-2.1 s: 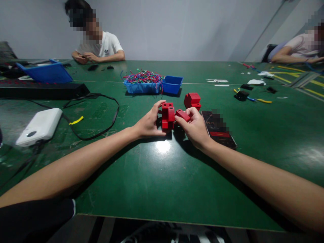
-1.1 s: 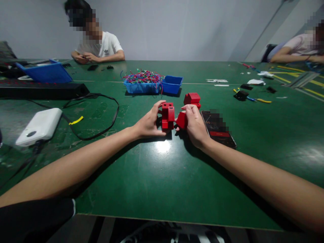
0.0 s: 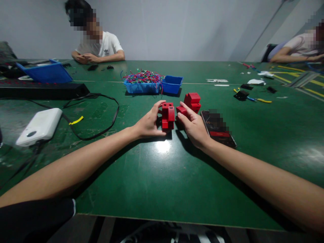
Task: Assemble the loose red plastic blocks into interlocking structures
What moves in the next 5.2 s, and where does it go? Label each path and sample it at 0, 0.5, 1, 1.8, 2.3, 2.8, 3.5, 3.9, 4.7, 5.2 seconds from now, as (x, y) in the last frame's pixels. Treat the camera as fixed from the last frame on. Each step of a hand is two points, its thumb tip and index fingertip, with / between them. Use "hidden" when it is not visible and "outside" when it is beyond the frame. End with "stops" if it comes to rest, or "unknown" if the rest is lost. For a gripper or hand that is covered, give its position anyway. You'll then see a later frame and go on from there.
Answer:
right hand: (177, 112)/(178, 101) (176, 112)/(177, 104) (175, 112)/(180, 109) (172, 118)/(182, 109) (177, 121)/(179, 113) (178, 124)/(175, 115) (174, 117)/(182, 110) (174, 116)/(181, 106) (188, 105)/(179, 112) (190, 102)/(179, 112)

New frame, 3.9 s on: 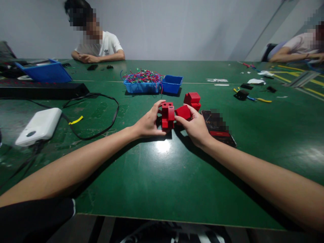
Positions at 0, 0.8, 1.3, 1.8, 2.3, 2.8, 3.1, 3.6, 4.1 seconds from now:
right hand: (174, 116)/(181, 105) (188, 104)/(179, 111) (190, 101)/(179, 111) (197, 98)/(178, 110) (196, 97)/(181, 110) (186, 103)/(183, 107) (185, 104)/(182, 107) (187, 102)/(180, 110) (192, 99)/(179, 112)

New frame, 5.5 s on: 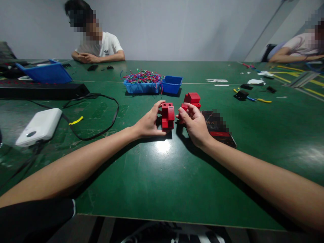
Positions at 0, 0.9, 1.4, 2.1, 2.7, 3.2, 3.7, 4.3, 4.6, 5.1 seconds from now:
right hand: (179, 108)/(183, 105) (179, 109)/(183, 101) (177, 111)/(183, 105) (176, 111)/(182, 105) (177, 111)/(183, 105) (189, 103)/(177, 109) (176, 112)/(182, 101) (175, 114)/(186, 104) (175, 114)/(187, 104) (173, 117)/(189, 105)

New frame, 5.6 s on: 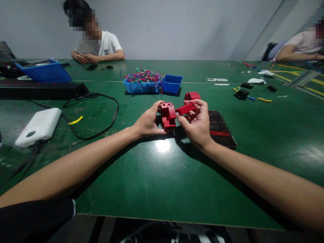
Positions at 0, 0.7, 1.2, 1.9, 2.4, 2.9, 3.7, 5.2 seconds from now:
right hand: (176, 115)/(190, 104) (174, 114)/(186, 109) (182, 107)/(188, 107) (182, 107)/(188, 106) (178, 110)/(186, 105) (177, 115)/(186, 105) (174, 115)/(179, 108) (177, 116)/(183, 104)

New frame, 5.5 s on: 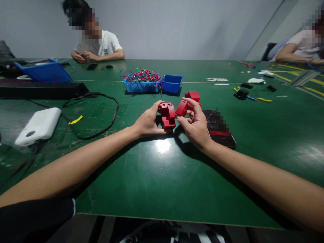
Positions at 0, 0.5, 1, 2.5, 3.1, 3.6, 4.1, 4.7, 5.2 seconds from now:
red curved plastic block: (182, 109) (181, 111) (180, 112) (173, 114) (171, 115) stops
left hand: (169, 131)/(167, 103) (169, 131)/(167, 103) (170, 131)/(167, 103) (169, 130)/(167, 103) (169, 130)/(170, 100) (169, 132)/(171, 101) (169, 132)/(172, 105) stops
right hand: (177, 118)/(182, 100) (178, 122)/(182, 100) (177, 125)/(182, 103) (172, 127)/(176, 105) (172, 128)/(172, 105) (173, 126)/(172, 104) (173, 125)/(172, 105) (171, 124)/(171, 107) (172, 124)/(170, 108)

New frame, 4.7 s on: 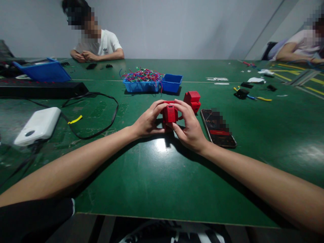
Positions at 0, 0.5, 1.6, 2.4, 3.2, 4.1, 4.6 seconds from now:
right hand: (170, 124)/(170, 106) (172, 123)/(170, 107) (171, 121)/(167, 102) (173, 122)/(162, 110) (172, 124)/(162, 110) (171, 125)/(162, 109) (169, 124)/(170, 103)

